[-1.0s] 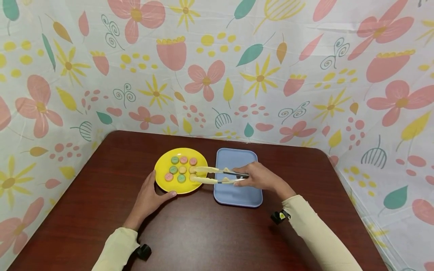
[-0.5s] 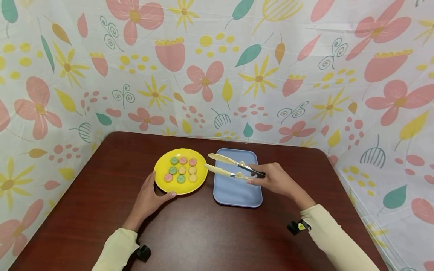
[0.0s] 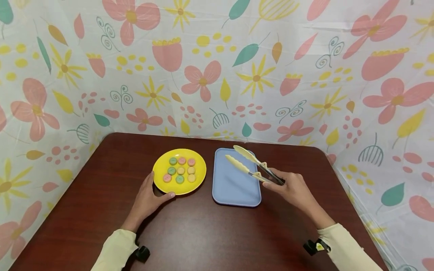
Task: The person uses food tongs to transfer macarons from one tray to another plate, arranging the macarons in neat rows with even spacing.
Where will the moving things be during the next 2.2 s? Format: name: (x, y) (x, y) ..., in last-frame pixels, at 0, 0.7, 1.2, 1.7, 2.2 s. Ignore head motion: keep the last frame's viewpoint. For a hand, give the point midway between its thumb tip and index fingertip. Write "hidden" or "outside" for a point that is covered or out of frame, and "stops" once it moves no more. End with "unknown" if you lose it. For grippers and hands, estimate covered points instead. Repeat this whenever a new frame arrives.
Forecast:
cream-tipped metal food tongs: (257, 168) (285, 171) (289, 175) stops
right hand: (271, 176) (297, 180) (302, 184) stops

